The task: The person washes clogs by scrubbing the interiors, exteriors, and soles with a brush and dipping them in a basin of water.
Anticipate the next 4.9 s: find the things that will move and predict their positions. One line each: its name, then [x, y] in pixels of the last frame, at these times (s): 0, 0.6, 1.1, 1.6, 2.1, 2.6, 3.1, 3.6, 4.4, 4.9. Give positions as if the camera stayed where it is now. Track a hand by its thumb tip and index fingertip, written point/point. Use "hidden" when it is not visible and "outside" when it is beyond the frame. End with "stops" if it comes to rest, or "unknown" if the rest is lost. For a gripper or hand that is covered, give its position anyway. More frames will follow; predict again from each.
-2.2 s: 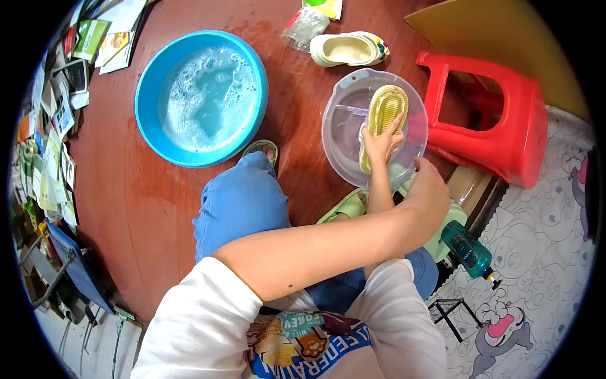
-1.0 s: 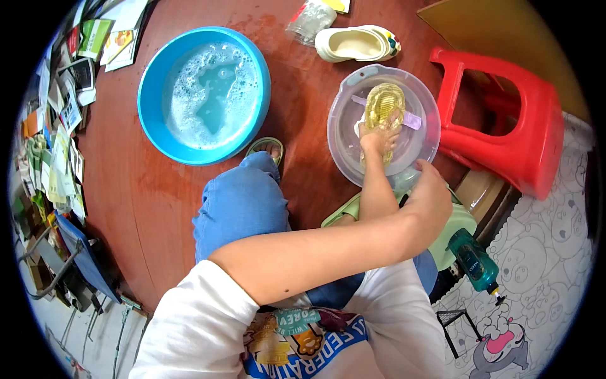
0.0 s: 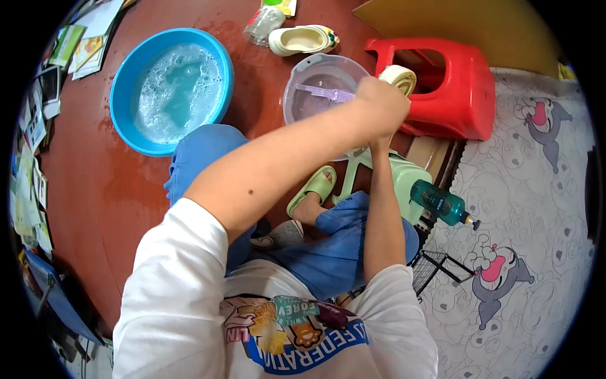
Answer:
cream clog with yellow, grey and maroon charms: [398, 82] [441, 107] [444, 113] [444, 123] [443, 120] [445, 116] [436, 107] [429, 104] [426, 108] [425, 109]
left hand: [391, 119]/[386, 113] [413, 85]/[410, 97] [419, 90]/[424, 95] [425, 113]/[426, 111] [402, 96]/[402, 98] [391, 82]/[380, 81] [399, 88]/[400, 90] [399, 94]/[400, 94] [399, 101]/[401, 104] [399, 104]/[400, 105]
right hand: [362, 110]/[410, 101] [419, 114]/[469, 113] [422, 129]/[442, 106] [466, 130]/[465, 118] [466, 133]/[469, 119] [459, 131]/[468, 113] [445, 129]/[459, 103] [428, 129]/[454, 93] stops

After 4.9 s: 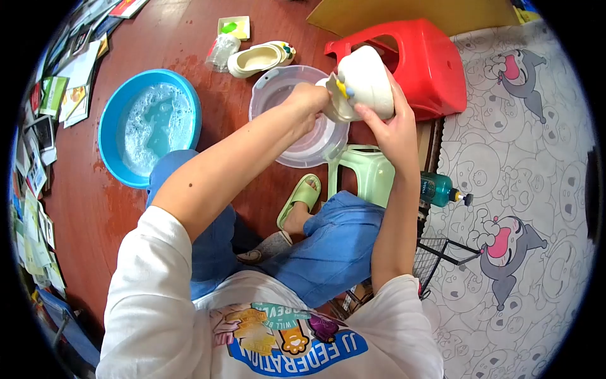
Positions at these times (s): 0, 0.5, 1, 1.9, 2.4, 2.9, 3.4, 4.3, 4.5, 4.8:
cream clog with yellow, grey and maroon charms: [360, 87] [363, 85] [363, 83] [362, 87] [368, 86] [372, 78] [377, 76] [370, 73] [365, 71] [358, 77]
left hand: [338, 92]/[340, 93] [338, 94]/[337, 97] [336, 93]/[336, 93] [345, 87]/[341, 89] [354, 81]/[348, 85] [375, 91]/[361, 83] [378, 88]/[370, 79] [367, 72]/[367, 68] [364, 71]/[364, 70] [356, 67]/[353, 77]
right hand: [360, 109]/[378, 65] [363, 110]/[380, 68] [365, 100]/[382, 69] [389, 93]/[405, 70] [405, 89]/[415, 74] [425, 98]/[437, 81] [403, 94]/[451, 82] [388, 98]/[443, 73] [384, 95]/[439, 71] [383, 88]/[422, 63]

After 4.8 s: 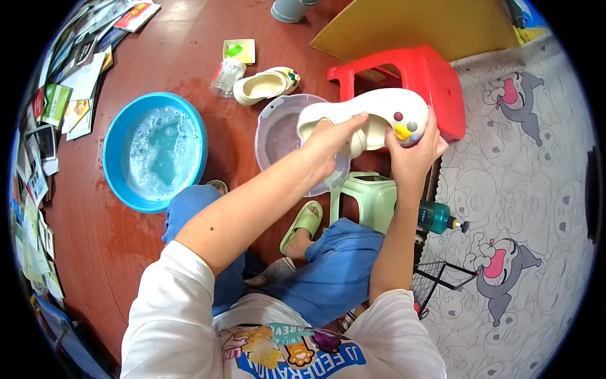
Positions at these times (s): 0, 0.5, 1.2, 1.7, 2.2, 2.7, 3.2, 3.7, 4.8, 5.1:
cream clog with yellow, grey and maroon charms: [365, 117] [348, 82] [336, 44] [338, 40] [358, 82] stops
cream clog with green heart charms: [265, 85] [265, 85] [265, 85] [265, 85] [266, 86] [299, 105] [293, 135] [296, 138] [307, 133] [313, 140]
purple scrub brush: [305, 133] [305, 133] [305, 133] [305, 133] [305, 133] [305, 133] [305, 133] [305, 133] [313, 144] [317, 143]
left hand: [366, 113]/[361, 119] [341, 124]/[334, 129] [321, 110]/[321, 113] [325, 112]/[326, 115] [332, 111]/[333, 113] [366, 140]/[366, 144] [377, 155]/[376, 159] [367, 164]/[366, 167] [305, 169]/[288, 137] [320, 170]/[290, 140]
right hand: [389, 132]/[428, 108] [372, 86]/[395, 59] [351, 44]/[358, 27] [346, 44]/[361, 30] [280, 83]/[286, 80] [316, 111]/[318, 100] [311, 139]/[309, 129] [324, 155]/[320, 142] [310, 154]/[320, 143] [318, 147]/[319, 144]

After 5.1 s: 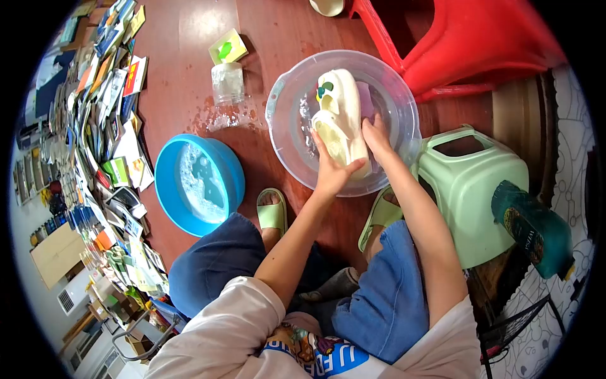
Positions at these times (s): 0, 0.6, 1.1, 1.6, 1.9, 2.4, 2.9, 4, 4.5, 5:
cream clog with green heart charms: [339, 119] [328, 127] [326, 124] [330, 128] [327, 125] [336, 126] [334, 129] [340, 132] [339, 113] [340, 111]
purple scrub brush: [366, 110] [368, 110] [344, 123] [349, 117] [346, 123] [376, 110] [354, 105] [361, 88] [367, 98] [366, 103]
left hand: [363, 161]/[309, 131] [337, 158]/[304, 137] [339, 161]/[304, 131] [341, 162]/[305, 135] [341, 160]/[306, 133] [336, 174]/[316, 125] [332, 172]/[311, 126] [333, 169]/[324, 130] [332, 153]/[307, 122] [336, 152]/[309, 122]
right hand: [365, 118]/[371, 109] [363, 123]/[367, 102] [347, 151]/[349, 125] [353, 142]/[358, 118] [347, 149]/[350, 123] [376, 121]/[381, 106] [358, 122]/[359, 104] [368, 102]/[367, 87] [377, 117]/[382, 98] [373, 119]/[379, 99]

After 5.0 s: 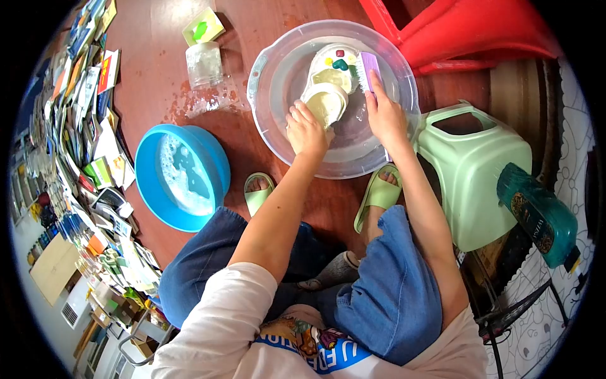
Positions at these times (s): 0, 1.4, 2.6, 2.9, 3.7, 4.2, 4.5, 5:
cream clog with green heart charms: [329, 85] [320, 104] [334, 108] [322, 103] [290, 77] [286, 60] [311, 72] [315, 105]
purple scrub brush: [369, 75] [369, 83] [343, 107] [338, 122] [324, 125] [351, 98] [369, 101] [362, 95]
left hand: [326, 131]/[295, 100] [299, 119]/[327, 109] [315, 124]/[338, 120] [305, 126]/[328, 117] [275, 110]/[297, 96] [299, 100]/[287, 87] [319, 112]/[292, 87] [308, 120]/[309, 117]
right hand: [367, 93]/[372, 72] [370, 108]/[380, 85] [347, 133]/[343, 118] [350, 152]/[344, 128] [352, 167]/[341, 127] [366, 141]/[359, 106] [373, 132]/[376, 106] [368, 115]/[369, 92]

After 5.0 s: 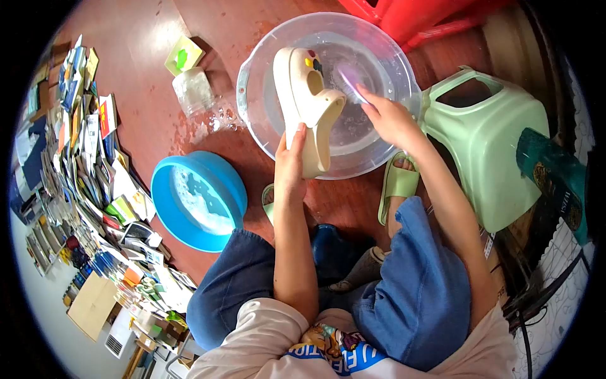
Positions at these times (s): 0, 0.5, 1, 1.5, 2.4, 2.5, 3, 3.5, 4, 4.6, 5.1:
cream clog with green heart charms: [306, 108] [316, 113] [307, 111] [307, 118] [314, 125] [310, 121] [310, 100] [286, 104] [297, 110] [327, 96] [327, 85]
purple scrub brush: [352, 85] [318, 54] [320, 86] [363, 72] [335, 68] [348, 73] [352, 99] [349, 72] [341, 59] [370, 64] [370, 73]
left hand: [301, 126]/[304, 121] [318, 136]/[309, 126] [311, 135]/[304, 125] [285, 146]/[299, 138] [282, 146]/[307, 134] [286, 140]/[321, 127] [319, 136]/[279, 128] [287, 145]/[279, 131] [285, 156]/[277, 140] [328, 152]/[295, 121] [328, 132]/[295, 112]
right hand: [364, 105]/[359, 81] [338, 93]/[329, 62] [341, 131]/[332, 96] [369, 86]/[368, 72] [353, 86]/[348, 65] [358, 87]/[355, 66] [351, 119]/[352, 104] [357, 93]/[357, 75] [349, 88]/[346, 65] [377, 91]/[378, 67] [377, 101]/[379, 77]

